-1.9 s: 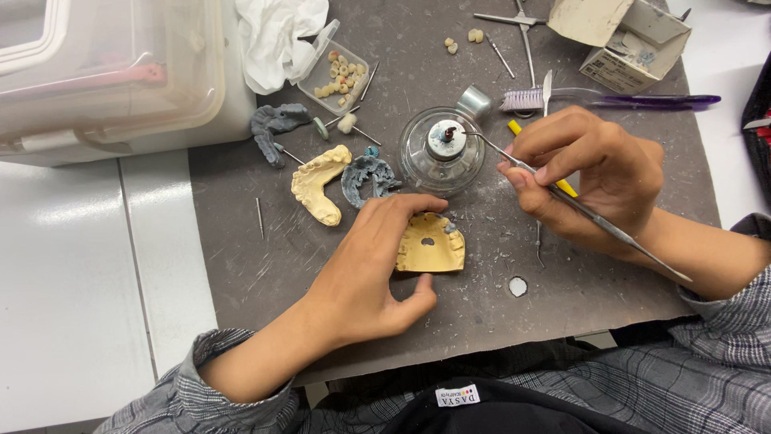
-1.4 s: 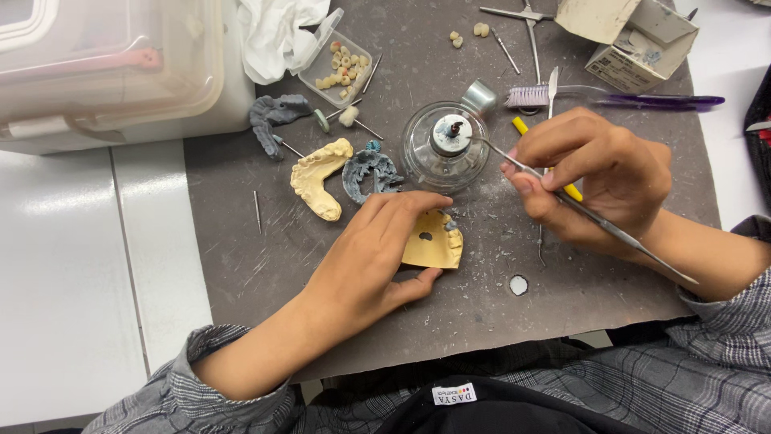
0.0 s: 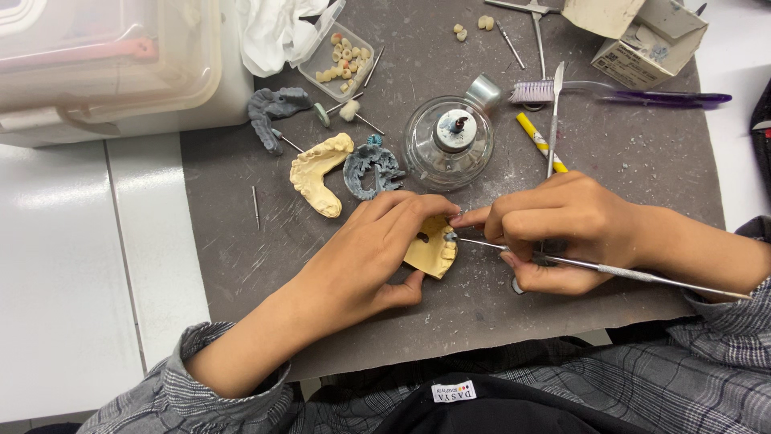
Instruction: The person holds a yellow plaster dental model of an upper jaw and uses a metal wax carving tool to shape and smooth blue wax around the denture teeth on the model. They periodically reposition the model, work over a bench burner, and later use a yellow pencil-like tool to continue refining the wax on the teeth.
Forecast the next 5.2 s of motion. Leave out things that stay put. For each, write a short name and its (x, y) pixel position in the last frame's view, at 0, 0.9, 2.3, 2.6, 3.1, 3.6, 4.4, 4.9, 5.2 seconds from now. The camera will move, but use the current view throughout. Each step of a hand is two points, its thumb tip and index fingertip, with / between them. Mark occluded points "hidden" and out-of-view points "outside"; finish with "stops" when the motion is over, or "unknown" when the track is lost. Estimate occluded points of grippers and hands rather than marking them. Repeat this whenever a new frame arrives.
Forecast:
yellow plaster upper jaw model: (431, 246) (431, 247) (436, 254) (447, 246) (454, 249) (452, 250) (451, 251) (447, 256) (442, 258)
metal wax carver with curved tips: (602, 268) (604, 269) (574, 277) (569, 285) (579, 286) (566, 292) (574, 289) (574, 267) (597, 223)
left hand: (417, 281)/(451, 210) (418, 283)/(452, 212) (424, 294)/(427, 217) (431, 286)/(432, 207) (439, 289)/(446, 207) (451, 295)/(456, 201) (440, 292)/(456, 205) (448, 302)/(447, 216) (437, 306)/(447, 213)
right hand: (509, 262)/(537, 251) (512, 262)/(537, 253) (486, 245)/(536, 247) (483, 255)/(525, 248) (485, 254)/(522, 257) (479, 258)/(518, 262) (494, 264)/(518, 258) (504, 235)/(529, 231) (535, 179)/(563, 161)

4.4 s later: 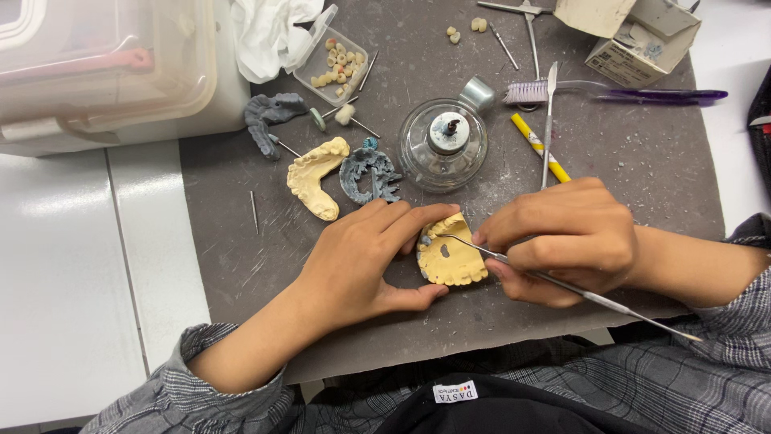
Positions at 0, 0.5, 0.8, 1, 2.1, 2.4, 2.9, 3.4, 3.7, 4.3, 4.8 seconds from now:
yellow plaster upper jaw model: (449, 252) (445, 258) (440, 260) (438, 260) (424, 251) (420, 244) (415, 238) stops
metal wax carver with curved tips: (571, 288) (571, 266) (593, 222) (586, 212) (582, 211) (585, 215) (587, 278) (583, 284) stops
left hand: (440, 293)/(453, 206) (447, 303)/(444, 218) (436, 307)/(444, 215) (453, 302)/(442, 206) (433, 288)/(436, 201) (428, 277)/(433, 202) (405, 264)/(428, 199) stops
right hand: (492, 264)/(515, 258) (501, 236)/(525, 231) (530, 179)/(558, 162) (529, 172)/(564, 150) (519, 177)/(552, 159) (521, 177)/(551, 158) (503, 257)/(525, 250) (496, 264)/(524, 261) stops

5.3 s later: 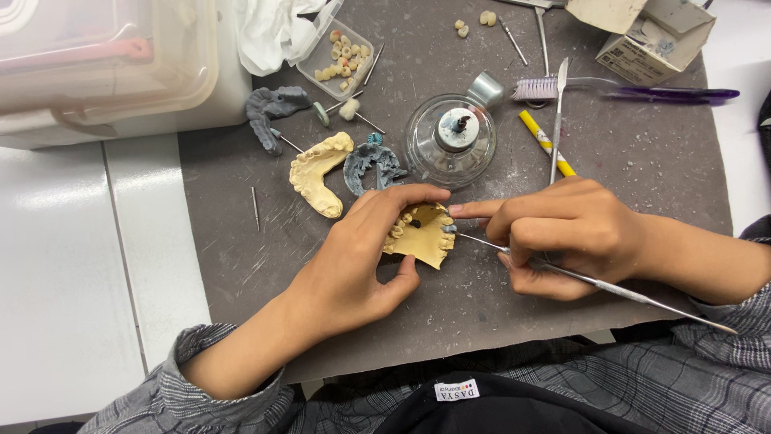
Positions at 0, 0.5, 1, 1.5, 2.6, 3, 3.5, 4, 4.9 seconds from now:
yellow plaster upper jaw model: (422, 234) (422, 234) (420, 233) (426, 237) (434, 258) (435, 264) (435, 269) (421, 252) (424, 287)
metal wax carver with curved tips: (596, 283) (595, 283) (594, 281) (605, 271) (560, 226) (533, 248) stops
metal wax spatula with flat blade: (554, 154) (554, 154) (554, 154) (554, 154) (554, 154) (554, 154) (555, 169) (576, 160) (568, 170)
yellow-handled craft knife: (566, 168) (566, 168) (566, 168) (566, 168) (566, 168) (566, 168) (566, 168) (566, 168) (651, 274)
left hand: (411, 262)/(438, 194) (411, 261)/(438, 192) (411, 261)/(437, 193) (426, 265)/(439, 191) (443, 314)/(432, 218) (438, 313)/(424, 230) (444, 318)/(425, 231) (431, 286)/(415, 220) (427, 360)/(456, 227)
right hand: (507, 260)/(534, 258) (504, 255)/(534, 256) (503, 252)/(532, 256) (510, 244)/(544, 244) (528, 279)/(554, 240) (524, 263)/(511, 215) (555, 229)/(540, 194) (568, 211)/(546, 184) (705, 299)/(637, 269)

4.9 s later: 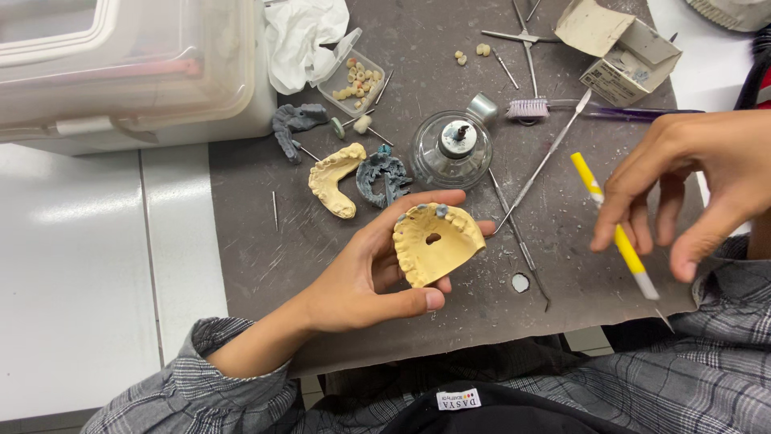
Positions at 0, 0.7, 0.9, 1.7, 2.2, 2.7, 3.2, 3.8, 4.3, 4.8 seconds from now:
yellow plaster upper jaw model: (436, 244) (415, 244) (423, 242) (454, 263) (462, 282) (467, 267) (473, 266) stops
yellow-handled craft knife: (619, 235) (595, 256) (605, 294) (649, 249) (587, 316) (594, 303) (602, 299) (604, 297) (611, 294) (611, 299)
left hand: (439, 301)/(462, 197) (445, 261)/(434, 212) (444, 261)/(445, 211) (471, 294)/(486, 228) (489, 340)/(475, 241) (488, 323)/(491, 230) (489, 318)/(493, 230) (491, 316)/(498, 230) stops
right hand: (667, 261)/(613, 242) (600, 286)/(557, 268) (653, 315)/(597, 297) (563, 249)/(600, 221) (522, 310)/(538, 301) (522, 296)/(537, 286) (525, 291)/(542, 278) (522, 287)/(541, 274) (528, 289)/(544, 276) (532, 290)/(551, 277)

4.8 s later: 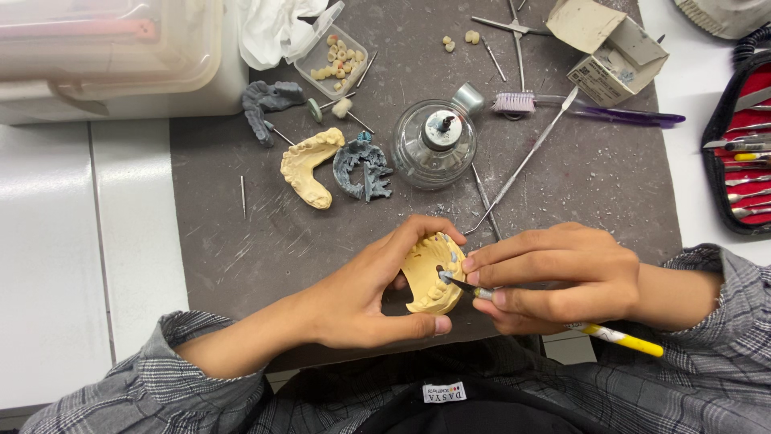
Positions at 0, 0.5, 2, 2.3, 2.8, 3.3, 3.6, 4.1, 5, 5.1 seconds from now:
yellow plaster upper jaw model: (432, 274) (406, 268) (434, 283) (435, 283) (435, 280) (435, 285) (431, 285) stops
yellow-handled craft knife: (555, 318) (540, 308) (579, 319) (579, 319) (580, 315) (578, 324) (582, 320) (578, 329) stops
left hand: (446, 330)/(458, 238) (437, 326)/(419, 223) (451, 351)/(452, 238) (448, 351)/(451, 239) (452, 349)/(454, 236) (450, 354)/(450, 240) (454, 345)/(445, 238) (455, 345)/(448, 241) (448, 355)/(444, 244) (450, 356)/(445, 245)
right hand: (485, 300)/(503, 290) (484, 293)/(504, 285) (499, 313)/(505, 290) (496, 314)/(510, 295) (503, 311)/(509, 292) (509, 315)/(509, 295) (507, 317)/(517, 302) (510, 322)/(495, 288) (505, 326)/(514, 309) (503, 325)/(504, 304)

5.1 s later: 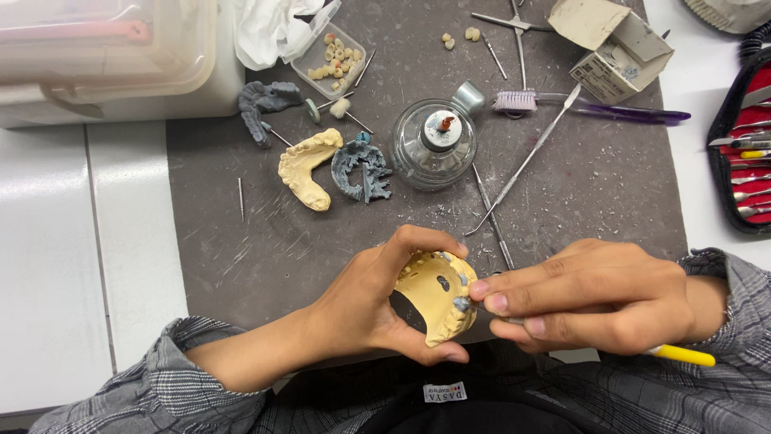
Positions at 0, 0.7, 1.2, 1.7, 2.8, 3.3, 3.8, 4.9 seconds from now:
yellow plaster upper jaw model: (436, 295) (438, 295) (440, 298) (433, 296) (418, 282) (420, 284) (415, 288) (401, 265)
yellow-handled craft knife: (590, 335) (592, 335) (593, 341) (592, 338) (592, 297) (593, 300) (587, 288) (544, 293)
left hand: (457, 363)/(451, 249) (457, 367)/(453, 249) (456, 371)/(449, 256) (459, 369)/(447, 251) (454, 360)/(444, 233) (451, 363)/(442, 238) (449, 357)/(430, 240) (436, 295)/(376, 221)
right hand: (513, 334)/(514, 313) (518, 337)/(530, 322) (515, 342)/(530, 328) (516, 326)/(517, 308) (519, 308)/(537, 282) (521, 311)/(543, 286) (525, 301)/(544, 274) (472, 255)/(439, 220)

